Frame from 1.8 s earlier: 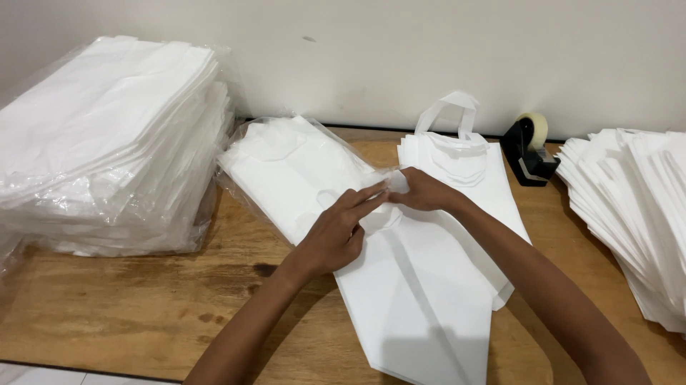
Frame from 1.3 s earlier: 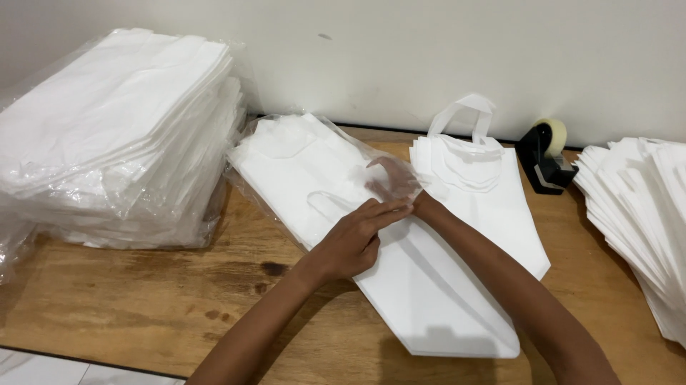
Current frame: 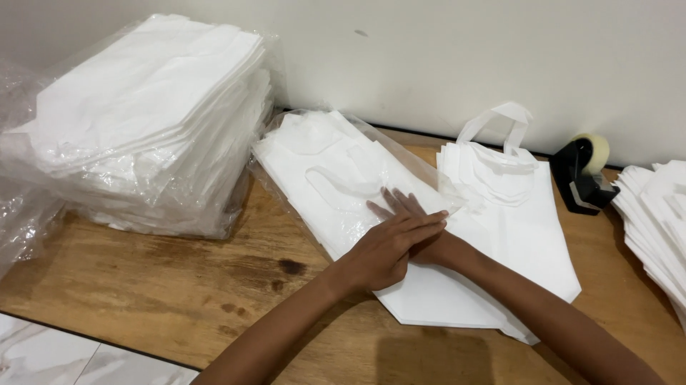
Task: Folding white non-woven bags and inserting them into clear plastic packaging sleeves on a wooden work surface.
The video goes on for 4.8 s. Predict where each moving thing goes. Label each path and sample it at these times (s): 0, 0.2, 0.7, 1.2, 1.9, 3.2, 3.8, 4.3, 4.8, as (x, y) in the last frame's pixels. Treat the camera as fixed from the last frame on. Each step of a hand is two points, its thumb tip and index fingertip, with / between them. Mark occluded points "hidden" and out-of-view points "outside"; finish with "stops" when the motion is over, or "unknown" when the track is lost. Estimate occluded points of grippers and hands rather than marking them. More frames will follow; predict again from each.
white non-woven bag: (402, 244) (387, 222) (377, 218) (380, 218) (366, 210) (351, 181) (360, 193) (362, 188) (368, 191)
left hand: (400, 246)/(448, 223) (399, 250)/(446, 229) (397, 250)/(445, 230) (398, 246)/(442, 225) (397, 242)/(440, 221) (412, 259)/(410, 241) (383, 201)/(378, 196) (375, 192)/(369, 186) (399, 229)/(397, 209)
right hand: (367, 220)/(363, 191) (357, 224)/(353, 188) (342, 186)/(352, 167) (339, 168)/(322, 156) (324, 148)/(324, 147) (407, 235)/(393, 195) (407, 222)/(419, 199) (421, 234)/(424, 199) (454, 223)/(440, 222)

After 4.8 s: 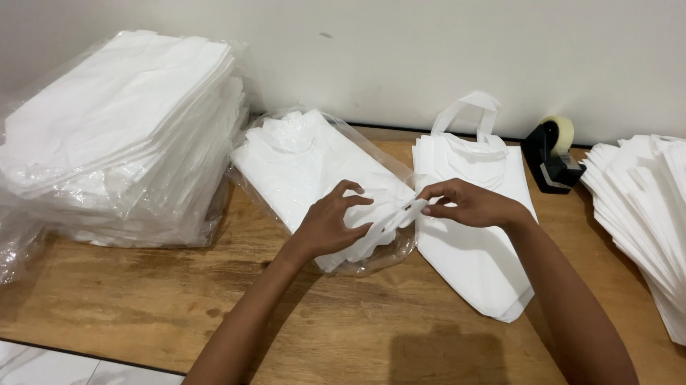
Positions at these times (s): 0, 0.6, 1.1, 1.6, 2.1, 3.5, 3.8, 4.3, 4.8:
white non-woven bag: (330, 187) (322, 186) (316, 185) (321, 183) stops
white non-woven bag: (480, 222) (480, 222) (480, 222) (480, 222) (480, 222) (484, 269) (505, 292) (499, 291) (524, 298)
left hand: (370, 222)/(369, 203) (356, 197)/(368, 173) (371, 218)/(383, 197) (374, 233)/(400, 214) (384, 233)/(399, 222) (380, 225)/(397, 203) (365, 206)/(385, 184) (369, 210)/(389, 187) (373, 212)/(388, 186)
right hand: (423, 212)/(411, 213) (380, 202)/(368, 183) (375, 210)/(368, 204) (355, 204)/(347, 185) (357, 202)/(360, 175) (446, 289)/(446, 264) (441, 289)/(455, 264) (409, 294)/(389, 268) (441, 265)/(426, 254)

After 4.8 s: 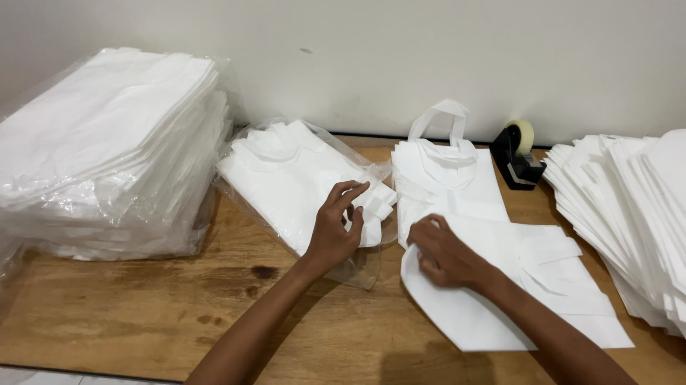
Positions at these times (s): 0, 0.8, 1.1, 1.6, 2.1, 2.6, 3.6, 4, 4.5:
white non-woven bag: (498, 283) (403, 239) (372, 229) (368, 231) (363, 231) (363, 232) (332, 210) (330, 207) (314, 194)
left hand: (356, 209)/(369, 184) (367, 223)/(389, 201) (366, 223)/(387, 202) (367, 223)/(388, 202) (364, 221)/(384, 201) (364, 219)/(386, 199) (366, 220)/(387, 201) stops
right hand: (423, 258)/(408, 249) (321, 180)/(319, 178) (296, 180)/(302, 173) (300, 195)/(301, 175) (286, 170)/(293, 164) (288, 160)/(287, 162) (291, 182)/(291, 172) (360, 205)/(347, 205) (312, 206)/(296, 183)

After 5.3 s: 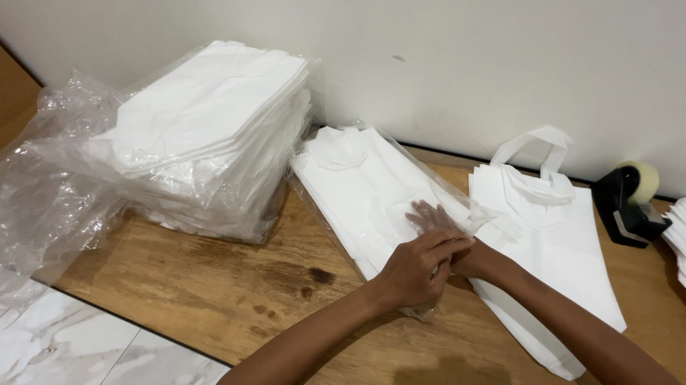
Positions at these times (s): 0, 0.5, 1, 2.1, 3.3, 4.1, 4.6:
white non-woven bag: (544, 257) (544, 257) (544, 257) (543, 346) (535, 335) (473, 309) (464, 298)
left hand: (444, 258)/(472, 243) (455, 287)/(469, 273) (463, 295)/(466, 281) (471, 292)/(472, 275) (436, 238)/(456, 212) (434, 252)/(461, 230) (438, 260)/(464, 245)
right hand: (419, 234)/(403, 217) (500, 296)/(483, 282) (524, 321)/(524, 298) (586, 305)/(645, 278) (571, 286)/(559, 261) (455, 237)/(469, 203) (437, 207)/(441, 195)

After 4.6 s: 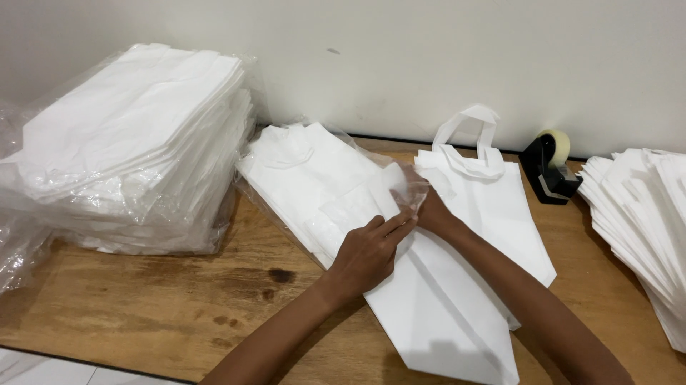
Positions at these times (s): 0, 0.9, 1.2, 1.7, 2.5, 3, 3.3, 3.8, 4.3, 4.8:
white non-woven bag: (423, 273) (417, 266) (417, 267) (417, 267) (377, 226) (343, 205) (340, 203) (334, 199) (331, 197) (327, 194)
left hand: (391, 240)/(413, 222) (392, 241)/(409, 221) (393, 235)/(409, 218) (388, 239)/(408, 220) (394, 240)/(416, 223) (388, 245)/(413, 218) (390, 243)/(415, 219) (387, 230)/(408, 202) (387, 221)/(396, 200) (392, 235)/(383, 202)
right hand: (389, 191)/(392, 179) (398, 249)/(417, 229) (380, 235)/(370, 216) (368, 213)/(349, 199) (324, 180)/(316, 172) (298, 158)/(287, 149) (290, 149)/(279, 142) (300, 156)/(293, 152) (328, 210)/(309, 184) (345, 205)/(340, 188)

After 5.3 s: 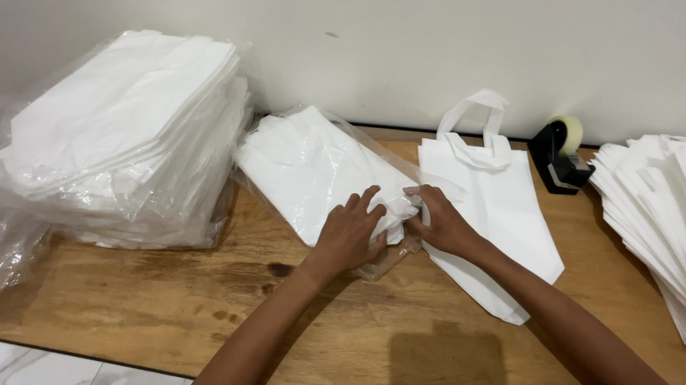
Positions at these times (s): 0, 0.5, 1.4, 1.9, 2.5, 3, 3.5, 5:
left hand: (385, 235)/(379, 216) (374, 218)/(369, 215) (359, 193)/(353, 190) (361, 194)/(354, 191) (362, 195)/(355, 191) (364, 196)/(356, 193) (395, 235)/(382, 217) (386, 228)/(398, 204)
right hand: (410, 217)/(405, 196) (397, 213)/(403, 194) (403, 219)/(401, 200) (409, 206)/(402, 204) (418, 202)/(404, 211) (437, 240)/(425, 236) (441, 204)/(418, 202) (366, 186)/(370, 156)

